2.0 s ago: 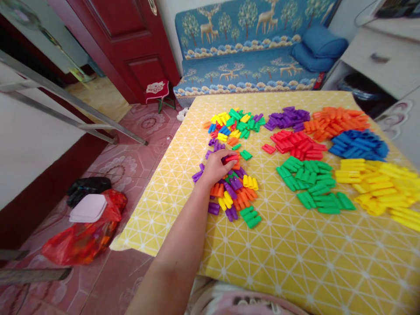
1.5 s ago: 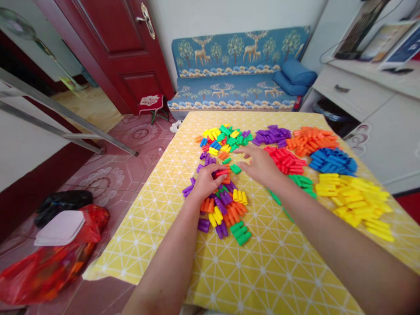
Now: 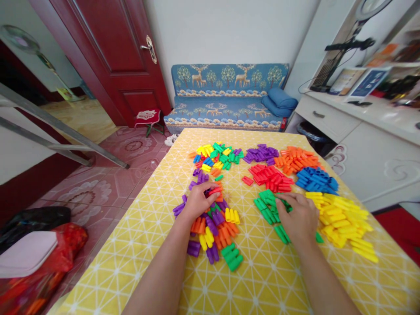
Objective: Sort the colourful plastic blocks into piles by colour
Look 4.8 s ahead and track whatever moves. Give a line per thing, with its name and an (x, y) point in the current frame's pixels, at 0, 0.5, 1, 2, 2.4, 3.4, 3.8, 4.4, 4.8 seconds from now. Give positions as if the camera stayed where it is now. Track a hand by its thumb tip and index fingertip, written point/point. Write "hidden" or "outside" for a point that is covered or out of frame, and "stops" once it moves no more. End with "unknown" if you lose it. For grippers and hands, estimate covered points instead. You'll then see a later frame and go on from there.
red plastic block: (215, 191) (219, 193) (234, 188) hidden hidden hidden hidden hidden hidden
orange plastic block: (219, 186) (219, 186) (219, 186) (219, 186) (218, 187) (244, 180) (312, 150) (309, 155) hidden
left hand: (217, 194)/(219, 188) (219, 193)/(221, 187) (217, 189)/(217, 195) (215, 187)/(215, 195) (215, 187)/(217, 189) (214, 190)/(217, 189) (214, 189)/(217, 189) (214, 189)/(217, 189) (208, 183)/(213, 182)
right hand: (279, 199)/(279, 195) (226, 201)/(224, 185) (237, 186)/(235, 181) (229, 186)/(222, 183) (220, 188)/(213, 184) (247, 180)/(247, 176) (311, 146)/(312, 148) (311, 148)/(308, 149) (235, 195)/(232, 189)

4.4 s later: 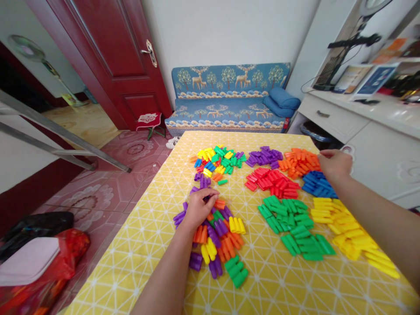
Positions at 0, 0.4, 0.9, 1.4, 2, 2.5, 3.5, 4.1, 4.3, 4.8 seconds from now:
red plastic block: hidden hidden hidden hidden (219, 211) (220, 199) (256, 183) (272, 175) hidden hidden
left hand: (216, 196)/(219, 196) (210, 190)/(215, 188) (216, 212)/(226, 202) (216, 205)/(221, 198) (219, 215)/(225, 201) (218, 201)/(218, 195) (220, 203)/(222, 202) (219, 203)/(221, 201) (219, 202)/(222, 201) (182, 181)/(200, 178)
right hand: (318, 151)/(315, 152) (238, 203)/(235, 197) (233, 206)/(228, 203) (232, 207)/(227, 203) (227, 207)/(226, 205) (229, 204)/(226, 204) (254, 188)/(254, 183) (272, 177)/(273, 176) (267, 178)/(266, 174) (233, 200)/(230, 202)

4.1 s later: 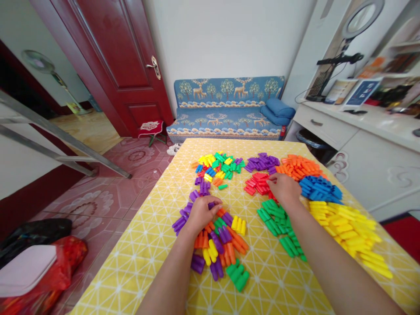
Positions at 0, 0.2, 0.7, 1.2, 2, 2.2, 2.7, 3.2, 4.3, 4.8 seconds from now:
yellow three-tube block: (239, 226) (239, 226) (239, 226) (239, 226) (239, 226) (239, 226) (239, 226) (239, 226) hidden (227, 223)
yellow two-tube block: (210, 253) (210, 253) (210, 253) (210, 253) (210, 253) (210, 253) (210, 253) (210, 253) (215, 234) (220, 237)
blue plastic block: (211, 172) (211, 172) (211, 172) (211, 172) (216, 185) (217, 186) (217, 186) (218, 188) (223, 186) (223, 186)
left hand: (220, 206)/(222, 205) (220, 205)/(222, 204) (186, 184)/(202, 182) (199, 174)/(196, 168) (217, 191)/(217, 182) (215, 174)/(215, 172) (214, 169)/(211, 162) (211, 187)/(213, 179) (207, 208)/(201, 190) (209, 202)/(211, 194)
right hand: (269, 181)/(270, 180) (265, 182)/(264, 178) (233, 204)/(231, 205) (234, 204)/(231, 209) (234, 204)/(231, 210) (233, 204)/(231, 209) (234, 203)/(232, 209) (234, 203)/(232, 209) (223, 216)/(224, 196) (229, 218)/(223, 214)

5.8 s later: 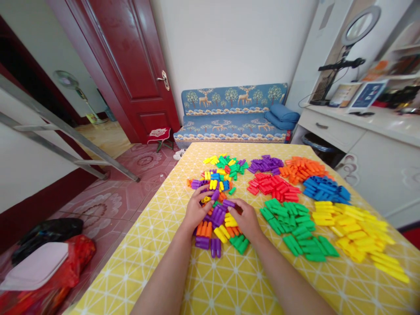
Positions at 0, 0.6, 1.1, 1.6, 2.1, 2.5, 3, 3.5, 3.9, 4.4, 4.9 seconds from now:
purple plastic block: (229, 204) (232, 200) (256, 162) (261, 159) hidden hidden hidden hidden hidden hidden hidden
right hand: (230, 207)/(226, 202) (234, 204)/(233, 201) (256, 165)/(256, 163) (264, 157)/(262, 158) (250, 169)/(246, 168) (221, 224)/(217, 207) (225, 217)/(223, 213) stops

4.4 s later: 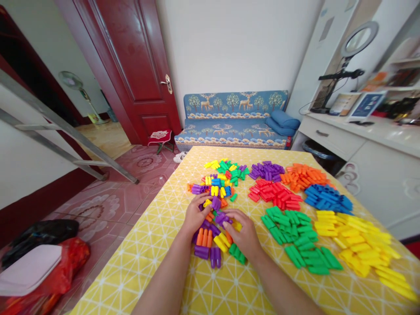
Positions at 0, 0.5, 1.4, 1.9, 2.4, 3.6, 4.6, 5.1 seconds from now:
purple plastic block: (223, 220) (224, 218) (266, 166) (268, 165) hidden hidden hidden hidden
orange plastic block: hidden hidden hidden hidden hidden hidden (223, 215) (210, 203)
yellow three-tube block: (237, 225) (237, 225) (237, 225) (237, 225) (237, 225) (225, 227) (234, 222) (234, 227)
green three-tube block: (238, 253) (238, 253) (238, 253) (238, 253) (238, 253) (229, 257) (234, 257) (234, 257)
yellow two-tube block: (222, 242) (222, 242) (222, 242) (222, 242) (222, 242) (216, 245) stops
left hand: (212, 204)/(214, 197) (212, 204)/(214, 198) (212, 204)/(214, 197) (212, 204)/(214, 197) (212, 204)/(214, 198) (213, 204)/(216, 200) (222, 212)/(222, 211) (210, 202)/(210, 201)
right hand: (226, 222)/(224, 219) (226, 223)/(224, 218) (268, 166)/(269, 159) (268, 169)/(266, 163) (241, 203)/(241, 195) (223, 234)/(218, 215) (225, 224)/(225, 214) (226, 230)/(224, 224)

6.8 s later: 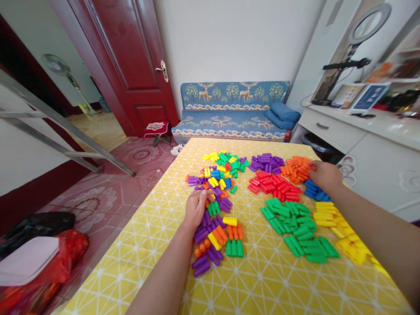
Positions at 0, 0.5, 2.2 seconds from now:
right hand: (310, 169)/(307, 168) (280, 174)/(276, 169) unknown

